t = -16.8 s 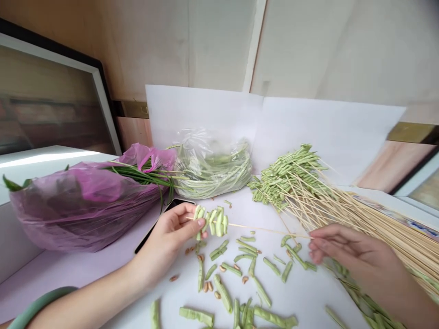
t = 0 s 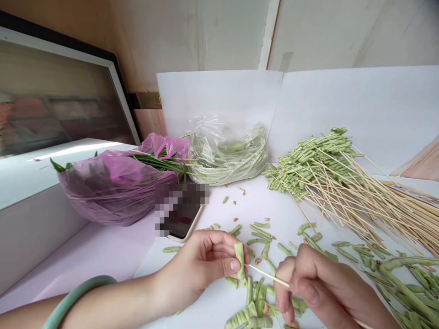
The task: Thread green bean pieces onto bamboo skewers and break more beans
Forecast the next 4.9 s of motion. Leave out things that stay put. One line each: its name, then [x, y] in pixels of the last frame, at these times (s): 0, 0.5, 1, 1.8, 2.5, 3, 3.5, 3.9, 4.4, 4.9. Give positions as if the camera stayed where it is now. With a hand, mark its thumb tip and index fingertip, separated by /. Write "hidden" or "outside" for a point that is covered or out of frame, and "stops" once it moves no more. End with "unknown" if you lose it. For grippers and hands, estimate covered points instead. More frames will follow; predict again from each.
bamboo skewer: [285, 284] [284, 305] [283, 325] [332, 258] hidden hidden [321, 264] [297, 245] [289, 239] [287, 238]
thick green bean piece: [240, 259] [243, 269] [251, 298] [271, 265] hidden hidden [271, 267] [255, 257] [246, 259] [243, 258]
green bean piece: hidden hidden hidden hidden [237, 240] [234, 261] [235, 273] [242, 275] stops
left hand: [256, 266]/[250, 262] [257, 282]/[257, 275] [264, 315]/[263, 306] [237, 255]/[245, 246] [231, 245]/[234, 239] [233, 266]/[243, 259] [233, 278]/[239, 268] [238, 280]/[235, 269] [237, 280]/[236, 267] [237, 277]/[238, 271]

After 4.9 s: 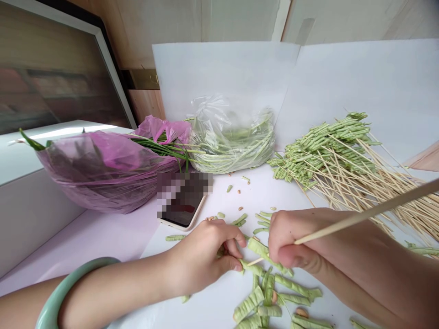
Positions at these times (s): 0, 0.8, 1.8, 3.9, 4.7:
bamboo skewer: [322, 232] [332, 204] [314, 205] [321, 214] [293, 218]
thick green bean piece: [264, 252] [263, 253] [249, 246] [266, 240] [236, 256]
green bean piece: [251, 267] [248, 266] [228, 265] [225, 258] [214, 278]
slender green bean piece: [184, 292] [184, 292] [184, 292] [223, 277] [220, 278]
left hand: [245, 266]/[246, 260] [239, 252]/[242, 257] [214, 256]/[221, 260] [208, 282]/[214, 270] [206, 277]/[207, 272]
right hand: [274, 239]/[305, 268] [267, 237]/[291, 269] [262, 226]/[275, 261] [308, 217]/[297, 252] [251, 233]/[261, 271]

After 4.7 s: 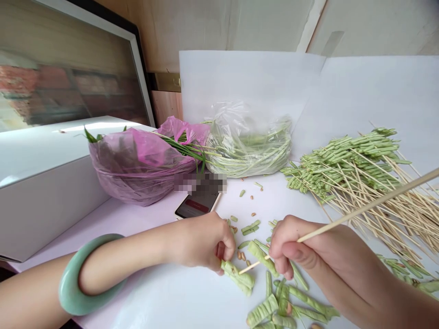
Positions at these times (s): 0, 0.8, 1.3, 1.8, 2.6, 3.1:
bamboo skewer: [326, 228] [339, 249] [350, 199] [330, 211] [328, 204] [328, 202]
thick green bean piece: [263, 258] [257, 267] [301, 214] [285, 228] [296, 212] [300, 210]
green bean piece: [241, 276] [244, 279] [260, 226] [257, 236] [288, 214] [291, 213]
green bean piece: hidden hidden [254, 229] [250, 237] [282, 216] [285, 215]
slender green bean piece: [235, 279] [238, 279] [254, 229] [256, 241] [282, 218] [284, 216]
left hand: [220, 277]/[222, 272] [215, 272]/[224, 277] [266, 240]/[247, 235] [268, 243]/[252, 248] [241, 205]/[240, 202] [190, 232]/[200, 244]
right hand: [282, 237]/[287, 276] [269, 257]/[287, 295] [337, 193]/[321, 208] [311, 210]/[301, 225] [326, 194]/[312, 205] [335, 192]/[319, 204]

